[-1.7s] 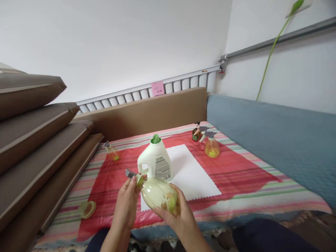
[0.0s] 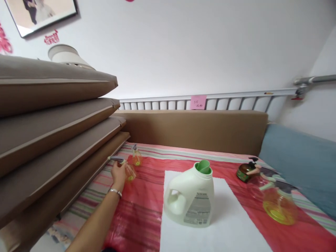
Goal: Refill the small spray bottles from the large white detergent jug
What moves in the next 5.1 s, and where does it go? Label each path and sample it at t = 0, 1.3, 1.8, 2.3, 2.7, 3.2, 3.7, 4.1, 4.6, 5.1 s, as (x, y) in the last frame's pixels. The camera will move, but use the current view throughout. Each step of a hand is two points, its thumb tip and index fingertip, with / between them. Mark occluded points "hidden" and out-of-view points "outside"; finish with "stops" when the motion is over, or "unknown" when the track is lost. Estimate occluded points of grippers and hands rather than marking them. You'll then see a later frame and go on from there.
yellow spray bottle: (129, 172) hidden (131, 167) (133, 166) (132, 174) (136, 178) (136, 178) (137, 180) stops

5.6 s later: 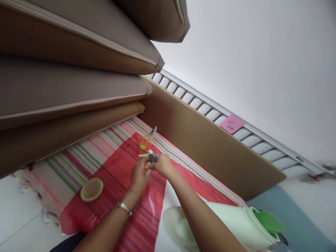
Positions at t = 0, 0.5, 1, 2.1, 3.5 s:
yellow spray bottle: (148, 166) (147, 166) (146, 166) (147, 166) (143, 155)
left hand: (150, 168)/(150, 160) (149, 167)/(151, 161) (151, 166)/(151, 162) (152, 168)/(151, 159) (145, 162)/(137, 151)
right hand: (150, 167)/(150, 164) (152, 163)/(152, 163) (151, 165)/(151, 165) (151, 165)/(152, 165) (155, 148)/(155, 148)

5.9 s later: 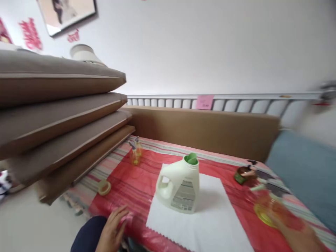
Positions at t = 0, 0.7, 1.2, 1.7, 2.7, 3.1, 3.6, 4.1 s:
yellow spray bottle: hidden (273, 215) (232, 250) (184, 241) outside outside outside outside
grey trigger spray head with tube: hidden (295, 201) (252, 230) (165, 197) (177, 213) (178, 206) (173, 205) (135, 179)
left hand: (128, 222)/(131, 212) (143, 232)/(146, 221) outside/(207, 221) outside/(178, 213) (187, 233)/(187, 213) (191, 234)/(188, 213) (186, 229)/(184, 212) (146, 180)/(146, 179)

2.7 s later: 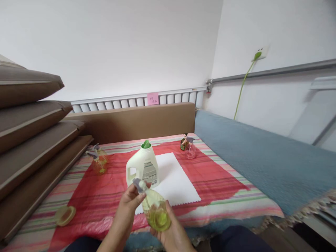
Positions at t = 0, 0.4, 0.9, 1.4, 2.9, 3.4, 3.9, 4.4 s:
yellow spray bottle: (156, 209) (157, 210) (157, 211) (161, 208) (203, 167) (208, 153) (209, 152) (209, 149)
grey trigger spray head with tube: (139, 185) (139, 181) (135, 182) (99, 181) (140, 151) (151, 147) stops
large white detergent jug: (144, 165) (144, 165) (144, 165) (144, 165) (158, 164) (169, 163) stops
left hand: (146, 193)/(146, 182) (148, 192)/(147, 182) (146, 191)/(145, 183) (111, 177)/(111, 176) (146, 153)/(146, 158) (158, 150)/(155, 153) stops
right hand: (165, 200)/(154, 204) (167, 202)/(158, 202) (167, 203)/(160, 202) (169, 201)/(163, 203) (212, 163)/(204, 163) (217, 148)/(212, 148) (215, 145)/(214, 145) (212, 142)/(214, 140)

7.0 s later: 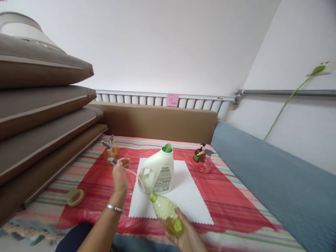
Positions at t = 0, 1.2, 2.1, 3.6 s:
yellow spray bottle: (166, 213) (162, 204) (152, 204) (149, 210)
grey trigger spray head with tube: (113, 162) (129, 179) (123, 181) (121, 182)
left hand: (120, 160)/(127, 159) (139, 181)/(144, 179) (132, 182)/(138, 183) (132, 183)/(137, 187)
right hand: (178, 208)/(173, 209) (176, 201)/(170, 196) (162, 212)/(164, 197) (160, 214)/(157, 203)

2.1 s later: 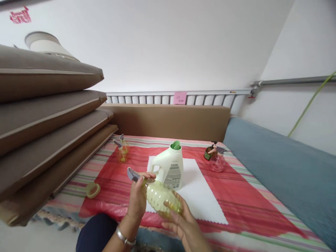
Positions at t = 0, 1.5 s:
right hand: (172, 206)/(174, 193) (170, 208)/(168, 198)

